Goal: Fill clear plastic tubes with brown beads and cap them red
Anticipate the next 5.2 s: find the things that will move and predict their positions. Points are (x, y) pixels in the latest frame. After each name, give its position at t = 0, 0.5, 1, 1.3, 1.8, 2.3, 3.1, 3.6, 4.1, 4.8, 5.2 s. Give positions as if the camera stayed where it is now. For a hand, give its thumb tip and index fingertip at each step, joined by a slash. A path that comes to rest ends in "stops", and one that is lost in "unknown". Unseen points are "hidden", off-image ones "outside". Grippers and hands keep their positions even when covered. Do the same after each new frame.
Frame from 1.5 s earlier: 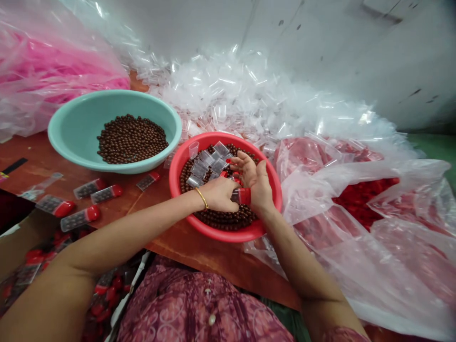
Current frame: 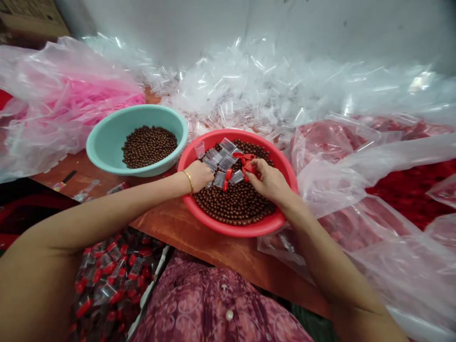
clear plastic tube: (209, 165) (225, 172) (246, 180) (243, 174) (239, 176) (244, 190) (114, 236) hidden hidden hidden hidden
red cap: (249, 168) (255, 163) (267, 159) (259, 159) (248, 170) (254, 189) (127, 232) hidden hidden hidden hidden
clear plastic tube: hidden hidden hidden hidden hidden hidden (211, 164) (214, 163) (227, 177) (246, 175) (243, 173)
red cap: hidden hidden hidden hidden hidden hidden hidden (255, 175) (267, 164) (257, 160) (263, 163)
left hand: (207, 178)/(206, 182) (227, 201)/(228, 206) (251, 190)/(254, 181) (252, 184)/(250, 177) (252, 185)/(247, 181) (242, 201)/(241, 197) (113, 228)/(118, 227) (208, 172)/(207, 175) (226, 194)/(227, 198) (256, 186)/(251, 178) (253, 183)/(247, 179)
right hand: (247, 173)/(247, 166) (251, 167)/(251, 162) (272, 152)/(262, 161) (261, 159)/(251, 158) (249, 177)/(240, 162) (267, 145)/(233, 151) (264, 176)/(257, 175) (251, 179)/(258, 177) (265, 167)/(265, 161) (260, 169)/(254, 156) (254, 171)/(250, 161)

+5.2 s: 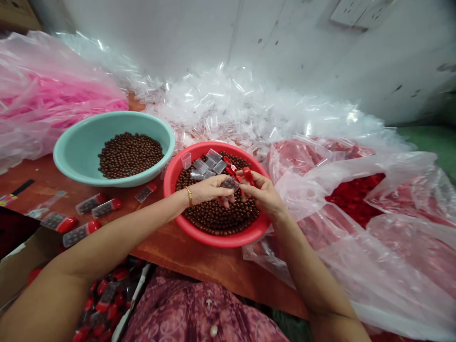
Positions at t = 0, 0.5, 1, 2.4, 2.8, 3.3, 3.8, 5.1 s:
clear plastic tube: (229, 184) (231, 188) (230, 185) (91, 232) hidden hidden hidden hidden
red cap: (248, 176) (243, 186) (237, 179) (107, 223) hidden hidden hidden hidden
clear plastic tube: hidden hidden hidden (207, 198) (207, 203) (218, 194) (229, 184) (230, 181)
red cap: hidden hidden hidden (220, 199) (235, 180) (250, 173) (252, 171) (239, 175)
left hand: (240, 194)/(234, 191) (235, 197)/(233, 195) (237, 194)/(234, 190) (106, 220)/(109, 215) (204, 209)/(202, 202) (228, 208)/(230, 211) (238, 198)/(236, 188) (233, 188)/(231, 186)
right hand: (240, 183)/(236, 174) (233, 195)/(236, 188) (240, 182)/(231, 173) (218, 203)/(221, 199) (239, 184)/(233, 187) (252, 178)/(248, 175) (257, 168)/(242, 171) (243, 181)/(237, 171)

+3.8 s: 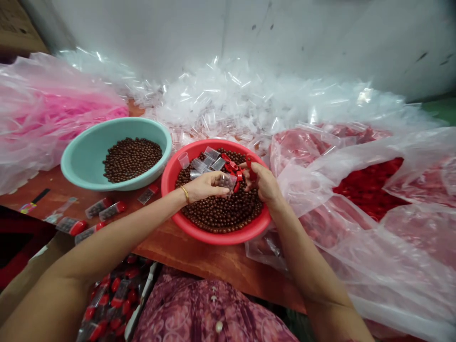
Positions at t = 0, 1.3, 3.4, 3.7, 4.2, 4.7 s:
clear plastic tube: (227, 181) (228, 178) (88, 238) hidden hidden hidden
red cap: (249, 166) (234, 171) (98, 232) hidden hidden hidden
clear plastic tube: hidden hidden (196, 176) (200, 168) (204, 188) (209, 208)
left hand: (233, 195)/(232, 185) (228, 185)/(227, 184) (109, 230)/(113, 226) (193, 180)/(194, 182) (192, 199)/(196, 196) (205, 207)/(212, 200)
right hand: (252, 162)/(238, 167) (238, 177)/(232, 167) (229, 180)/(234, 176) (237, 174)/(238, 172) (237, 169)/(238, 169) (238, 168)/(238, 168)

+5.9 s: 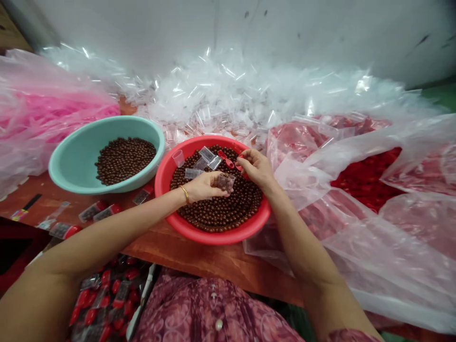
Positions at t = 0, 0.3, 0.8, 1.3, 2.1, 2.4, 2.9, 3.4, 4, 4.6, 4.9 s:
clear plastic tube: (225, 182) (224, 184) (221, 177) (226, 181) (221, 174) (218, 169) (220, 173) (219, 180) (223, 194) (87, 241) hidden
red cap: (243, 157) (239, 149) (253, 155) (230, 164) (232, 157) (242, 159) (218, 164) (218, 174) (225, 191) (98, 231) hidden
red cap: hidden hidden hidden hidden hidden hidden hidden hidden hidden (217, 178) (215, 189)
left hand: (231, 197)/(231, 185) (224, 194)/(230, 181) (225, 189)/(228, 180) (229, 193)/(230, 184) (222, 187)/(224, 174) (218, 184)/(221, 171) (221, 188)/(222, 179) (221, 192)/(222, 184) (216, 203)/(217, 199) (111, 228)/(117, 219) unknown
right hand: (237, 158)/(240, 159) (235, 159)/(240, 158) (237, 159)/(242, 159) (239, 143)/(224, 157) (237, 160)/(228, 157) (240, 165)/(235, 159) (223, 168)/(212, 163) (221, 183)/(211, 171) (213, 157)/(201, 158) (227, 175)/(225, 175) (216, 183)/(214, 183)

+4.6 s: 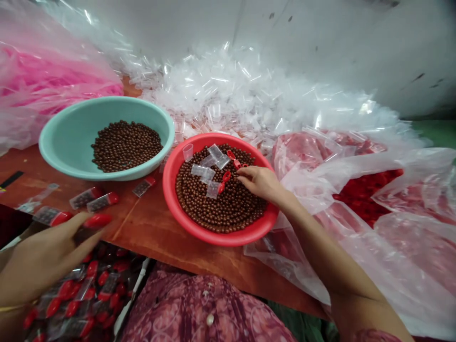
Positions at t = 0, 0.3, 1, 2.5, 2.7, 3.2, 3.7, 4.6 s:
clear plastic tube: (213, 190) (213, 190) (219, 201) (236, 172) (241, 176) (236, 172) (228, 191) (230, 180)
red cap: (226, 177) (221, 187) (251, 166) (262, 172) (254, 174) (257, 173) (245, 182) (238, 174)
right hand: (237, 175)/(234, 175) (224, 182)/(221, 182) (243, 172)/(243, 172) (254, 177)/(252, 176) (255, 178)/(254, 178) (256, 177)/(252, 173) (244, 191)/(244, 183) (245, 184)/(234, 171)

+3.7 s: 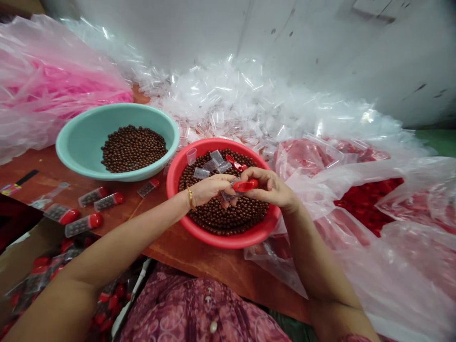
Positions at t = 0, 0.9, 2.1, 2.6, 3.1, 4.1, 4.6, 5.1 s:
clear plastic tube: (229, 194) (230, 183) (150, 203) hidden hidden hidden hidden hidden
red cap: (244, 185) (238, 178) (163, 196) hidden hidden hidden hidden hidden
clear plastic tube: hidden hidden (205, 189) (205, 189) (207, 194) (238, 191) (240, 175) (233, 179)
red cap: hidden hidden (243, 168) (244, 170) (247, 167) (252, 162) (260, 159) (241, 171)
left hand: (235, 193)/(239, 192) (233, 193)/(232, 188) (175, 202)/(171, 205) (184, 191)/(188, 192) (207, 188)/(211, 190) (240, 195)/(239, 192) (246, 187)/(243, 176) (243, 187)/(241, 179)
right hand: (243, 193)/(244, 187) (246, 188)/(235, 175) (245, 170)/(248, 168) (247, 174)/(249, 171) (249, 172)/(247, 169) (255, 168)/(250, 163) (259, 162)/(255, 162) (247, 177)/(237, 165)

